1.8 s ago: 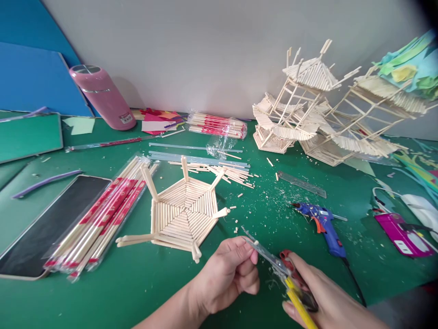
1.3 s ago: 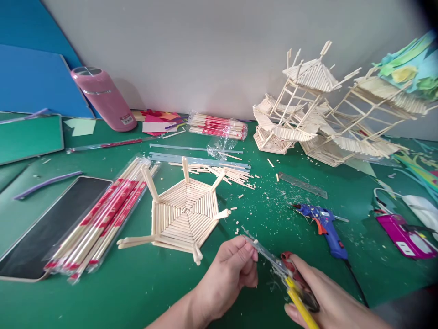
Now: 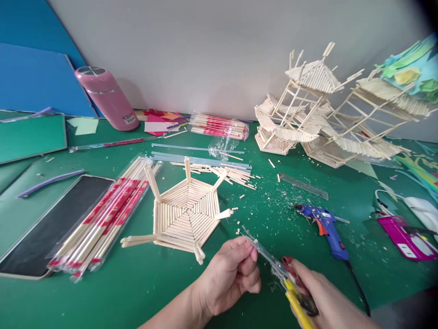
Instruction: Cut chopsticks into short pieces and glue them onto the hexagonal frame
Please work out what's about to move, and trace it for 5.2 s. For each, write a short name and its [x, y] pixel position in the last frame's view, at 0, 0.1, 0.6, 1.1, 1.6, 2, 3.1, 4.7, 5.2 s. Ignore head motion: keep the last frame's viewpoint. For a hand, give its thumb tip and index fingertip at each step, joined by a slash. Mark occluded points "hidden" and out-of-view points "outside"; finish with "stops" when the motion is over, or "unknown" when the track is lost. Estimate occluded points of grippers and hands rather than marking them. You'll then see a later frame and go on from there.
short chopstick piece: [254, 241] [253, 240] [253, 240] [254, 241] [255, 242] [256, 243] [254, 238] [239, 244] [245, 246]
left hand: [255, 241]/[250, 260] [255, 240]/[252, 258] [255, 242]/[252, 259] [256, 242]/[250, 260] [255, 245]/[248, 264] [255, 245]/[250, 265] [255, 240]/[255, 255] [237, 263]/[247, 276] [239, 264]/[251, 269]

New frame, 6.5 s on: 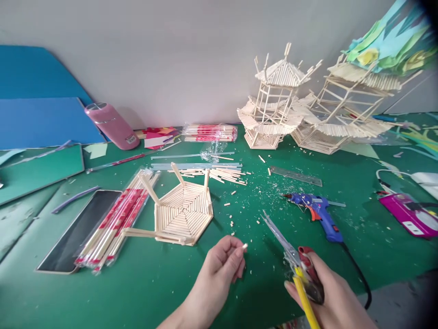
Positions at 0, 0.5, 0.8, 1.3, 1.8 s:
short chopstick piece: [244, 247] [233, 237] stops
left hand: [242, 246]/[246, 257] [229, 240]/[233, 243] stops

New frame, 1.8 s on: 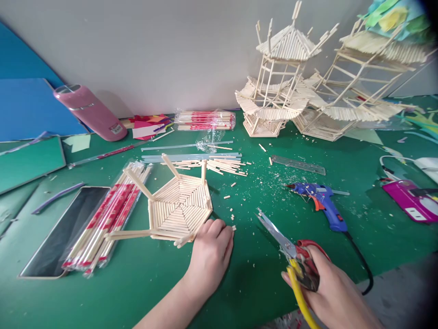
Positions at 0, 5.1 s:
scissors with red and yellow handles: [294, 255] [283, 280]
short chopstick piece: [233, 228] [246, 242]
left hand: [231, 233]/[234, 236] [248, 249]/[250, 274]
right hand: [291, 269]/[296, 260] [292, 304]/[279, 273]

